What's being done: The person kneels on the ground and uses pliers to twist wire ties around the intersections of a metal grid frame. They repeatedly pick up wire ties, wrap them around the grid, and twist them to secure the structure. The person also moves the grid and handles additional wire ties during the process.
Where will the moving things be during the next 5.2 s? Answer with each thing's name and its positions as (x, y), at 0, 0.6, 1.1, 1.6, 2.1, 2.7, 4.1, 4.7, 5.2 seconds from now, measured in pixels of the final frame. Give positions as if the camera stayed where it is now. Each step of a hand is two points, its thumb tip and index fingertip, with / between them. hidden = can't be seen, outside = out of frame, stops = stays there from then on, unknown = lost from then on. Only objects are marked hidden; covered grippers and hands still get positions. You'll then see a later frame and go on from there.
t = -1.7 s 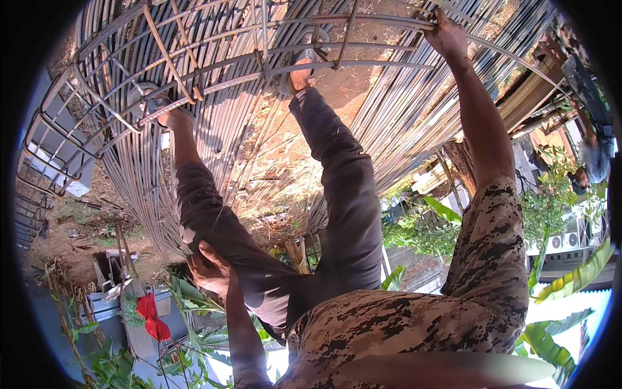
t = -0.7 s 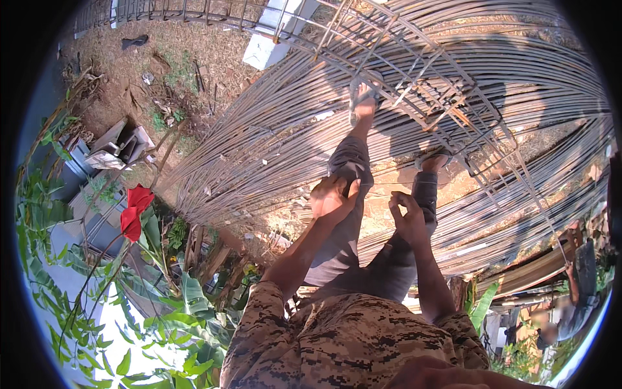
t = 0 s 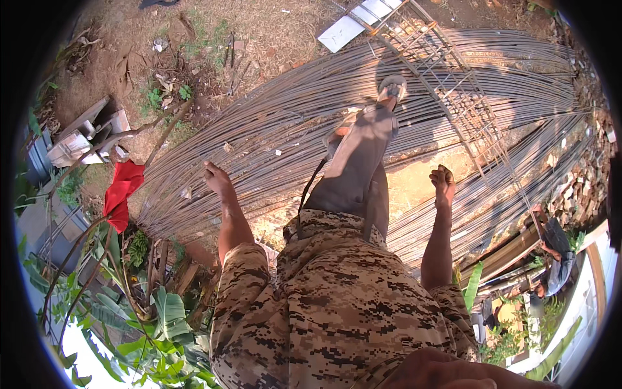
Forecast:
metal pliers with yellow-banded handles: (235, 82) (235, 82) (227, 54) (289, 47) (407, 107) (410, 92) (415, 80) stops
left hand: (203, 162)/(211, 168) (225, 89)/(224, 99) (238, 56)/(225, 54) (294, 56)/(291, 46) (423, 73)/(424, 68) (436, 76)/(430, 59) (417, 47)/(409, 38) (418, 48)/(407, 33) (427, 71)/(431, 56)
right hand: (439, 170)/(436, 170) (326, 137)/(353, 133) (302, 147)/(326, 147) (282, 63)/(288, 63) (398, 118)/(402, 121) (399, 101)/(407, 104) (404, 85)/(409, 91) stops

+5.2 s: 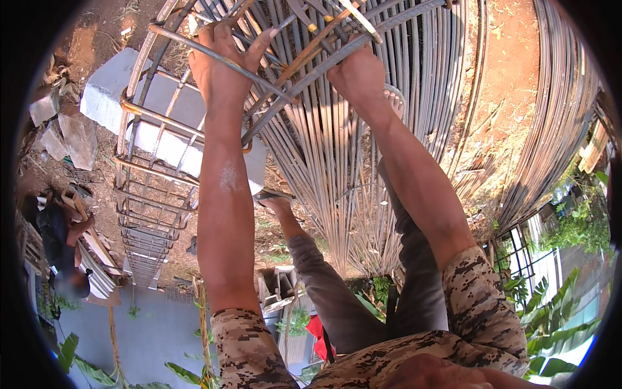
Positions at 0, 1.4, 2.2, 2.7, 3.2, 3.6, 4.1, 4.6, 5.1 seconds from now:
metal pliers with yellow-banded handles: (319, 21) (305, 29) (303, 31) (292, 26) (301, 36) (291, 44) (285, 44) (279, 34) (279, 39)
left hand: (275, 36)/(229, 26) (264, 106)/(240, 103) (228, 48)/(233, 69) (214, 128)/(181, 118) (211, 131)/(187, 139) (213, 131)/(191, 134) (332, 102)/(330, 74) (331, 77)/(330, 78) (328, 74)/(329, 96)
right hand: (331, 62)/(350, 49) (321, 62)/(338, 44) (321, 69)/(340, 50) (308, 61)/(323, 50) (312, 74)/(331, 54) (312, 87)/(334, 73) (308, 86)/(323, 72) (308, 65)/(322, 58) (316, 52)/(326, 56)

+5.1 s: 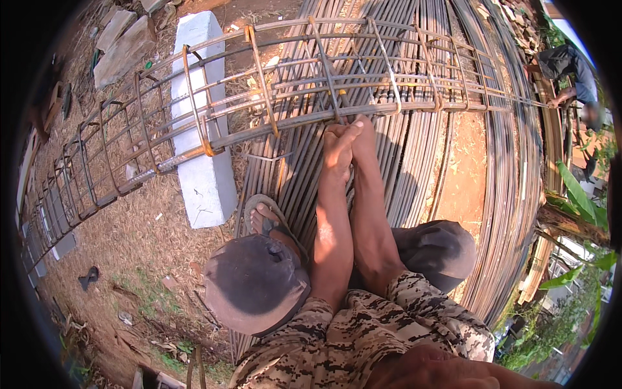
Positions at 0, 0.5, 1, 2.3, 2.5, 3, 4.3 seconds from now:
metal pliers with yellow-banded handles: (336, 92) (343, 92) (341, 94) (349, 94) (351, 92) (347, 91) (344, 108)
left hand: (357, 124)/(348, 142) (362, 123)/(357, 132) (364, 124)/(358, 135) (357, 114)/(351, 117) (355, 113)/(349, 115) (351, 111)/(345, 113) (306, 151)/(339, 143)
right hand: (345, 121)/(348, 128) (346, 126)/(349, 132) (336, 133)/(339, 139) (342, 130)/(344, 134) (342, 130)/(344, 134) (338, 128)/(340, 132) (343, 146)/(357, 142)

